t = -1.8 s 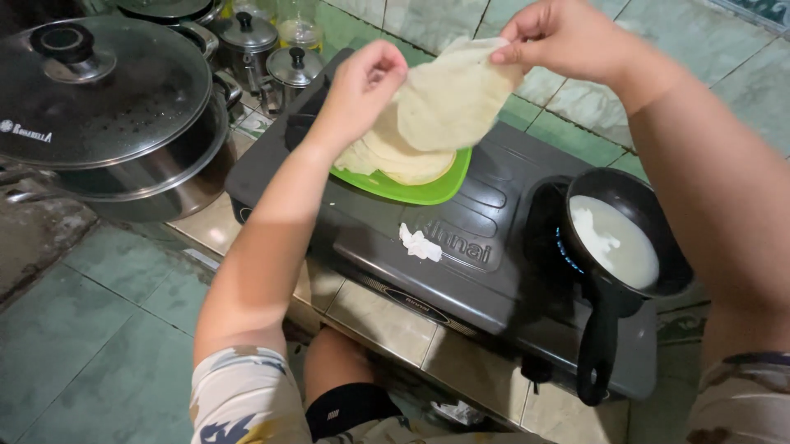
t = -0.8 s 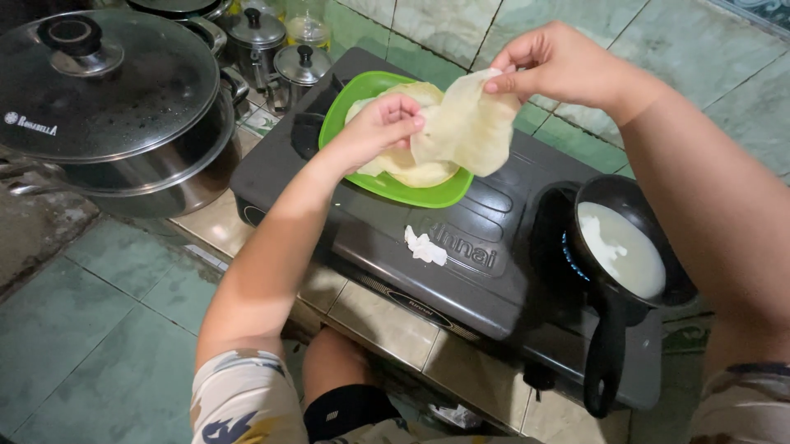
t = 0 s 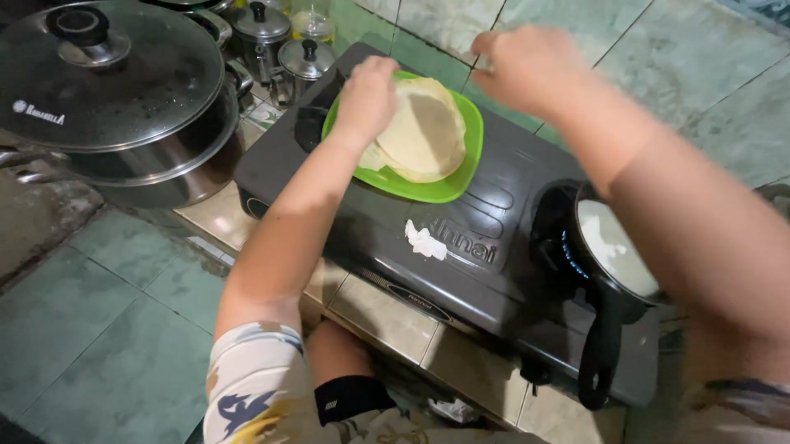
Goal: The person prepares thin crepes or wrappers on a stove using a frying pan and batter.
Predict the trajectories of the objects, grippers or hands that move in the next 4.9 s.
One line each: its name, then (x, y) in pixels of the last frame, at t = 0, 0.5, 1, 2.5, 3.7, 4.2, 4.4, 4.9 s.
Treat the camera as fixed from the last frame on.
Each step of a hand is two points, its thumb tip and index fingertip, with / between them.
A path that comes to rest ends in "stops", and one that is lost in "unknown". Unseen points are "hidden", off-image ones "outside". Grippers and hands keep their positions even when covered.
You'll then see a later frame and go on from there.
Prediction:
small black frying pan: (621, 257) (621, 257) (621, 257) (621, 257) (621, 257) (621, 257) (621, 257) (629, 241)
left hand: (390, 83)/(394, 68) (491, 155)/(494, 134) (596, 350)/(611, 346) (583, 395)/(603, 363) (583, 399)/(601, 377) (583, 390)/(602, 374) (584, 346)/(593, 313) (561, 322)/(571, 345)
right hand: (478, 78)/(478, 52) (650, 152)/(653, 95) (680, 385)/(690, 370) outside/(666, 440) outside outside outside (588, 311)/(550, 310)

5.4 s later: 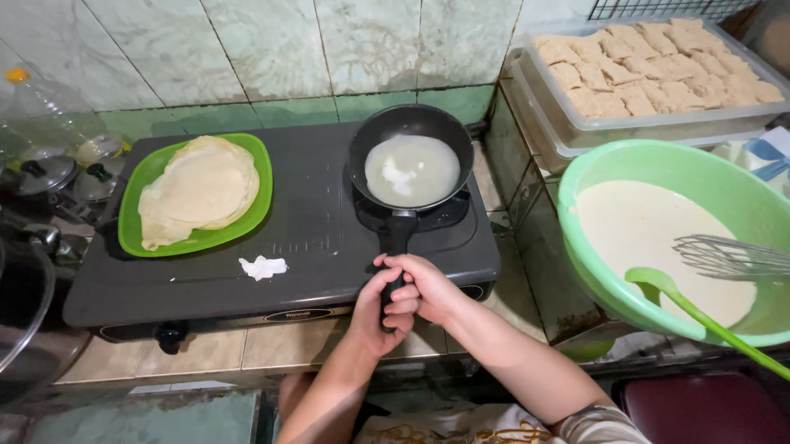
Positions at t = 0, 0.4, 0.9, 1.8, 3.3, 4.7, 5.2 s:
green plastic ladle: (709, 323) (709, 323) (709, 323) (709, 323) (709, 323) (703, 233) (670, 266)
left hand: (395, 267)/(401, 278) (400, 277)/(403, 285) (401, 278)/(405, 287) (416, 260)/(422, 267) (515, 372)/(528, 364) (602, 304)/(608, 258) (604, 303)/(606, 259)
right hand: (394, 258)/(381, 263) (394, 263)/(385, 268) (396, 264)/(387, 268) (411, 249)/(399, 256) (766, 428)/outside (704, 255)/(693, 231) (703, 311)/(680, 283)

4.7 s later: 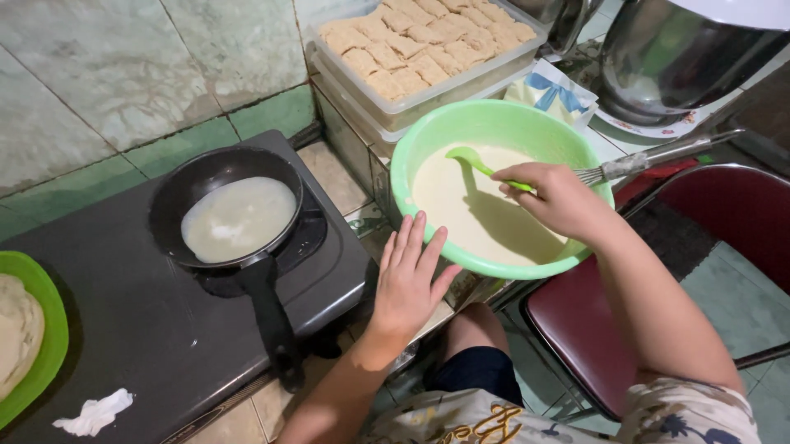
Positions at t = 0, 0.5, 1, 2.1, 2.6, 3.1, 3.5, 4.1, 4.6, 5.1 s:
green plastic ladle: (499, 176) (484, 219) (517, 244) (509, 174) (475, 206) (513, 244) (510, 240) (482, 194) (500, 208) (553, 255)
right hand: (508, 192)/(494, 174) (523, 243)/(499, 227) (553, 264)/(531, 248) (517, 191)/(510, 176) (499, 224)/(484, 207) (555, 264)/(529, 246) (548, 255)/(519, 242) (509, 219)/(490, 200) (525, 234)/(506, 218) (580, 272)/(563, 263)

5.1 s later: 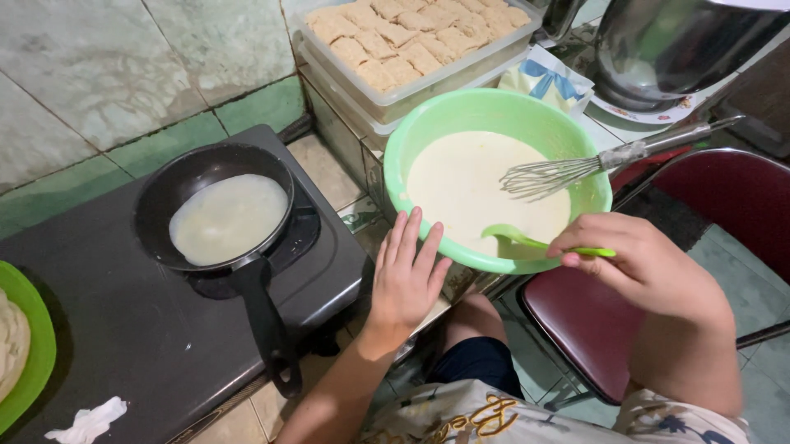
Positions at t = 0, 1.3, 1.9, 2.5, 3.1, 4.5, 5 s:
green plastic ladle: (546, 245) (517, 234) (498, 178) (505, 168) (489, 215) (494, 175) (488, 182)
right hand: (573, 263)/(556, 254) (535, 243)/(524, 234) (512, 204)/(500, 188) (512, 188)/(505, 173) (515, 240)/(500, 225) (505, 206)/(497, 190) (505, 211)/(493, 189)

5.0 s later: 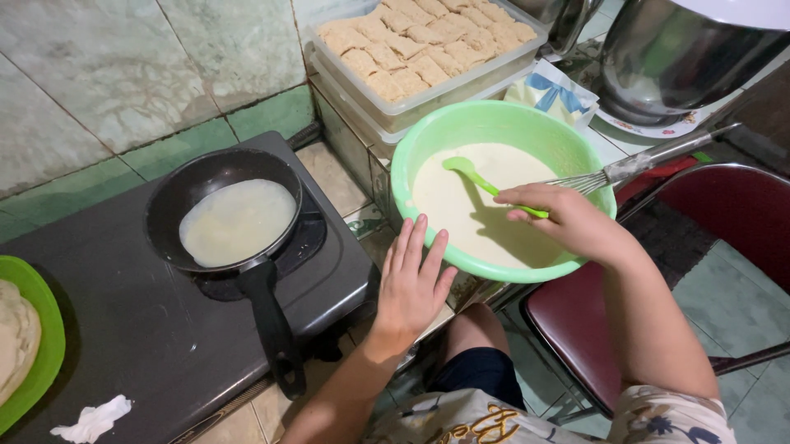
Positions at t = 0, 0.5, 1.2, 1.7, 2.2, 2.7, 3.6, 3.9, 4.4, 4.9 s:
green plastic ladle: (494, 191) (496, 235) (570, 240) (572, 240) (544, 252) (515, 213) (497, 204) (510, 230) (524, 266) (516, 222)
right hand: (511, 220)/(498, 198) (524, 264)/(504, 242) (585, 243)/(584, 236) (581, 244)/(581, 237) (565, 261)/(560, 255) (528, 237)/(523, 226) (515, 240)/(500, 219) (534, 261)/(516, 240) (544, 297)/(531, 277) (531, 250)/(523, 234)

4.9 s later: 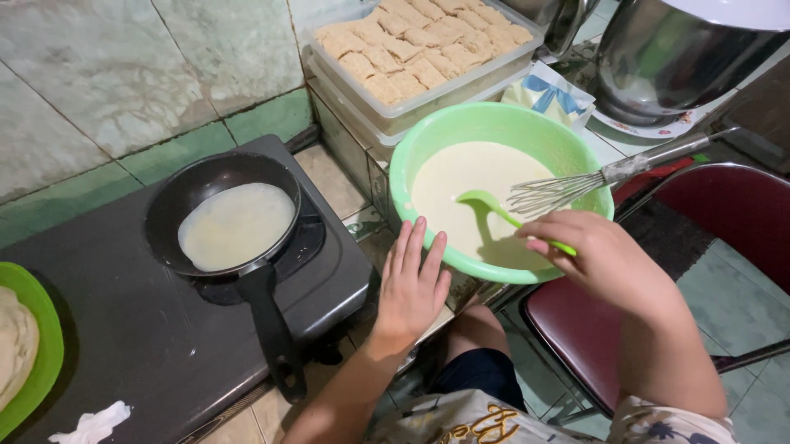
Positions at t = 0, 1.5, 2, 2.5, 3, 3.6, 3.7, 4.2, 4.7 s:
green plastic ladle: (515, 222) (526, 259) (563, 254) (584, 242) (572, 260) (522, 245) (517, 235) (510, 199) (496, 193)
right hand: (530, 250)/(521, 234) (558, 290)/(533, 265) (589, 272)/(575, 254) (600, 256)/(595, 240) (589, 277)/(581, 262) (545, 269)/(535, 254) (539, 260)/(529, 245) (523, 230)/(517, 213) (513, 231)/(501, 203)

